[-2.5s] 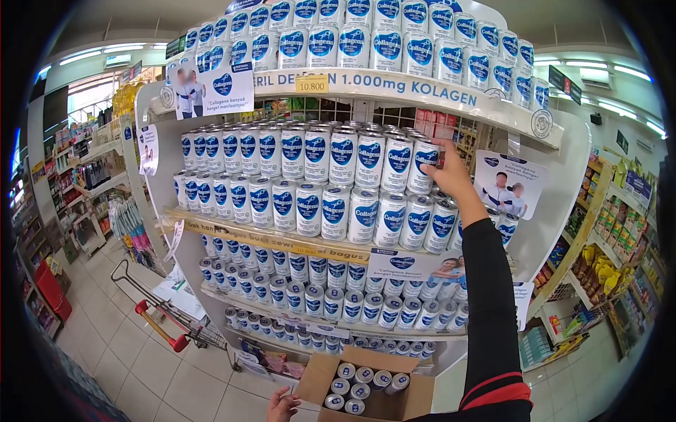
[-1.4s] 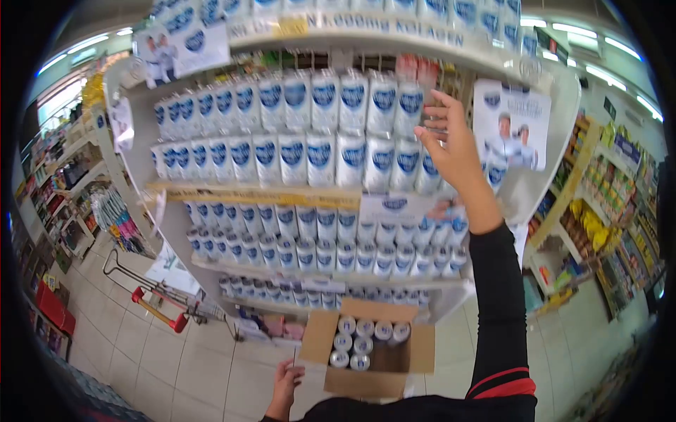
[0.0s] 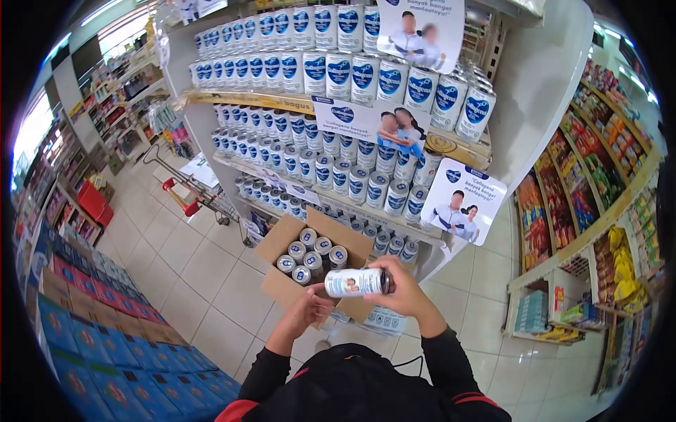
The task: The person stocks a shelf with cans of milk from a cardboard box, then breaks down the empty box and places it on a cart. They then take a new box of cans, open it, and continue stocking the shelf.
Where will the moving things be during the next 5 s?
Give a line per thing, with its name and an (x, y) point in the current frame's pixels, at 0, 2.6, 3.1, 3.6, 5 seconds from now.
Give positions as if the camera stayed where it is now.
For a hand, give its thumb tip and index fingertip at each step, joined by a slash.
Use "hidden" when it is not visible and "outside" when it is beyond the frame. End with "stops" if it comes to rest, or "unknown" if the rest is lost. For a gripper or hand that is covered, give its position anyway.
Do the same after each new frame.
white and blue Collagena milk can: (356, 282) hidden hidden (422, 25) hidden

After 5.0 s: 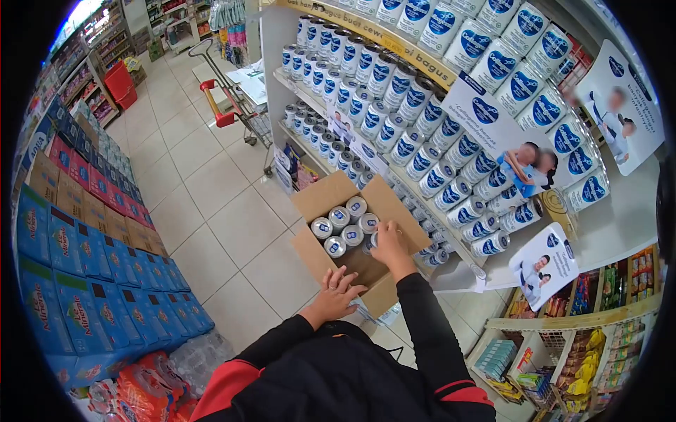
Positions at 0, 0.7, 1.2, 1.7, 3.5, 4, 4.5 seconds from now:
white and blue Collagena milk can: (374, 243) (379, 242) (375, 251) (437, 247) hidden hidden (572, 72)
right hand: (376, 245)/(381, 228) (379, 248)/(382, 235) (372, 254)/(378, 242) (444, 258)/(459, 234) unknown

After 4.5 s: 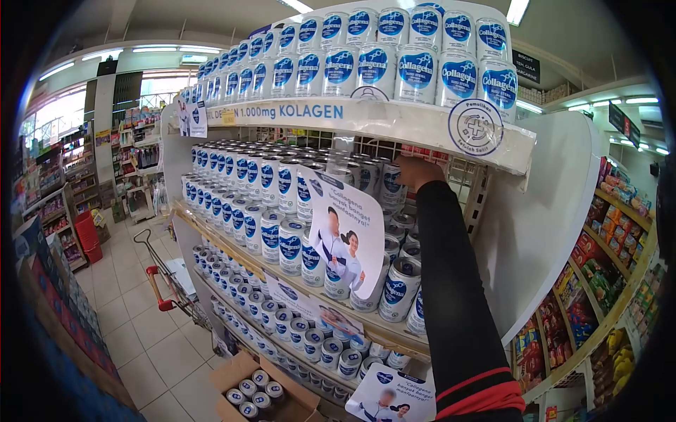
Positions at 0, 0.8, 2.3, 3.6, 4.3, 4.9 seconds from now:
white and blue Collagena milk can: (261, 401) (261, 401) outside (424, 202) (389, 196) (371, 194)
left hand: outside outside outside/(242, 421) outside stops
right hand: (400, 181)/(399, 164) (288, 348)/(307, 302) outside (409, 217)/(439, 185) (337, 217)/(351, 209) (321, 220)/(334, 212)

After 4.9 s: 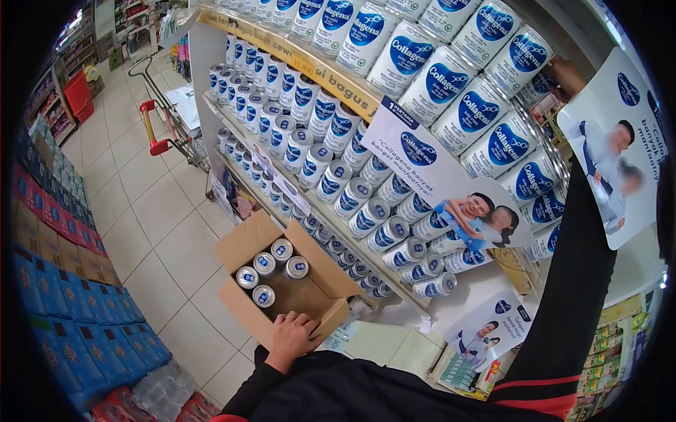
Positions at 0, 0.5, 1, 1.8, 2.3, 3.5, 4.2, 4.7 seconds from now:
white and blue Collagena milk can: (297, 268) (297, 268) (297, 268) (297, 268) (297, 268) (291, 291) (406, 377) (611, 144)
left hand: (320, 336)/(317, 324) (321, 337)/(316, 324) (321, 337)/(317, 324) (321, 337)/(316, 324) (318, 341)/(315, 328) (208, 328)/(211, 323) (334, 361)/(341, 334) (316, 342)/(311, 315)
right hand: (464, 70)/(477, 70) (489, 62)/(504, 65) (522, 70)/(538, 74) (527, 73)/(551, 83) (415, 280)/(447, 263) (292, 301)/(294, 290) (414, 400)/(461, 371) (619, 142)/(636, 141)

